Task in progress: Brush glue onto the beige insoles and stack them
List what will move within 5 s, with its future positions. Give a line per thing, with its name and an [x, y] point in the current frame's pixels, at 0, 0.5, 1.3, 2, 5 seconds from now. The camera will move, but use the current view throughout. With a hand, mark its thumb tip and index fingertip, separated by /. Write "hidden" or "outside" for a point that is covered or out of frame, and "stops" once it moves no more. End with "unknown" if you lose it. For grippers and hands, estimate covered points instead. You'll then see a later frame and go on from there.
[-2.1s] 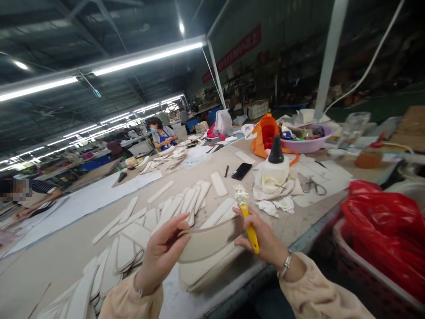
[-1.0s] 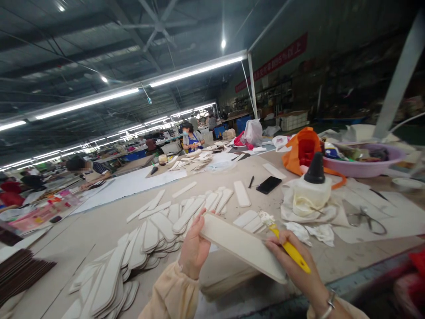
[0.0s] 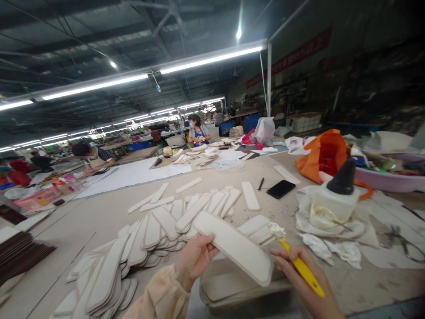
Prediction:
yellow-handled glue brush: [298, 262] [313, 258] [302, 253] [306, 255] [334, 213]
beige insole with white layer: [234, 247] [187, 213] [190, 224] stops
left hand: [215, 233]/[215, 225] [186, 197]/[186, 196] [214, 295]/[217, 260] [216, 304]/[213, 262] unknown
right hand: [280, 259]/[292, 261] [295, 249]/[306, 255] [284, 252]/[294, 250] [286, 254]/[299, 252] [325, 210]/[330, 219]

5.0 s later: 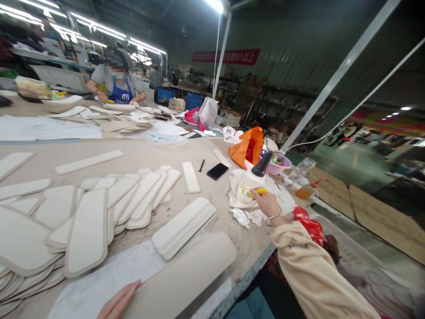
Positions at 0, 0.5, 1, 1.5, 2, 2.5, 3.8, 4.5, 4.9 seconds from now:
yellow-handled glue brush: [257, 191] [269, 197] [247, 266] [209, 281] [241, 273] [247, 259] [221, 278] [183, 305] [256, 252]
right hand: [253, 189]/[253, 196] [264, 191]/[263, 201] [236, 267]/[229, 264] [202, 278]/[202, 282] [232, 266]/[229, 271] [241, 252]/[246, 275] [210, 273]/[211, 283] [186, 293]/[184, 298] [247, 248]/[246, 249]

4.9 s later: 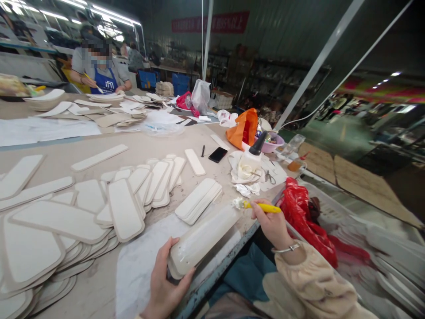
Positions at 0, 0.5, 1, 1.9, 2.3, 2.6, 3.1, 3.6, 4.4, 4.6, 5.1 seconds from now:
yellow-handled glue brush: [258, 206] [218, 264] [259, 218] [231, 240] [228, 235] [222, 231] [253, 219] [249, 234] [271, 219] [270, 216] [267, 216]
left hand: [188, 264]/[172, 239] [189, 265]/[171, 240] [189, 266]/[172, 240] [191, 268]/[172, 241] [190, 267]/[172, 241] [189, 266]/[171, 240] [186, 265]/[171, 242] [186, 264]/[174, 243] [179, 212]/[177, 206] [182, 212]/[181, 206] [181, 207]/[179, 206]
right hand: [252, 204]/[250, 207] [212, 271]/[207, 271] [255, 216]/[252, 217] [223, 238]/[223, 246] [223, 232]/[221, 238] [219, 228]/[217, 236] [249, 221]/[245, 217] [243, 236]/[238, 232] [263, 217]/[261, 213] stops

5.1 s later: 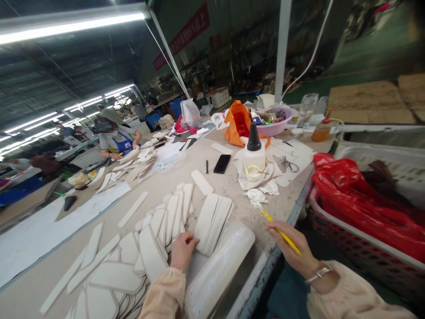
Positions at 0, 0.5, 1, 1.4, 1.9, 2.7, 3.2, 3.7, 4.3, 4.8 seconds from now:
yellow-handled glue brush: [280, 232] [277, 228] [266, 240] [258, 241] [253, 236] [252, 231] [251, 226] [249, 228] [247, 230] [251, 227]
plain beige insole: [220, 269] [220, 269] [220, 269] [220, 269] [220, 269] [220, 269] [220, 269] [220, 269] [220, 269] [216, 280]
white insole insert strip: [207, 219] [192, 231] [226, 260] [227, 263] [222, 268] [219, 274] [215, 275] [215, 274] [216, 274] [215, 279]
left hand: [196, 239]/[195, 238] [175, 244]/[176, 246] [190, 285]/[193, 287] [169, 300]/[176, 295] [194, 310]/[187, 292] [197, 309]/[189, 289] [195, 309]/[188, 290] [196, 312]/[186, 293] [195, 310]/[184, 294] [191, 308]/[181, 287]
right hand: [273, 233]/[268, 228] [266, 231]/[264, 225] [243, 240]/[259, 231] [238, 245]/[252, 235] [238, 244]/[250, 234] [241, 237]/[246, 230] [239, 230]/[245, 223] [241, 239]/[246, 230] [241, 239]/[243, 233] [238, 241]/[247, 229]

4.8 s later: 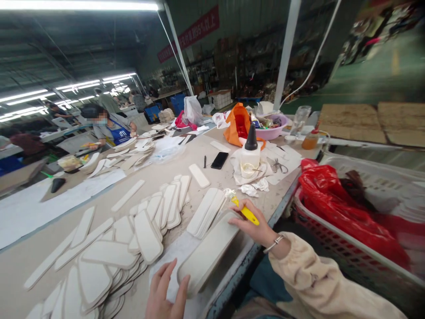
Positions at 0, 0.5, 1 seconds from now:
yellow-handled glue brush: [244, 210] [262, 196] [279, 199]
plain beige insole: [209, 253] [231, 252] [258, 264]
white insole insert strip: [209, 251] [232, 251] [255, 262]
left hand: [185, 274]/[176, 260] [226, 249]/[226, 252] [249, 257]/[246, 264]
right hand: [231, 221]/[240, 212] [244, 214]/[254, 198] [262, 216]/[270, 200]

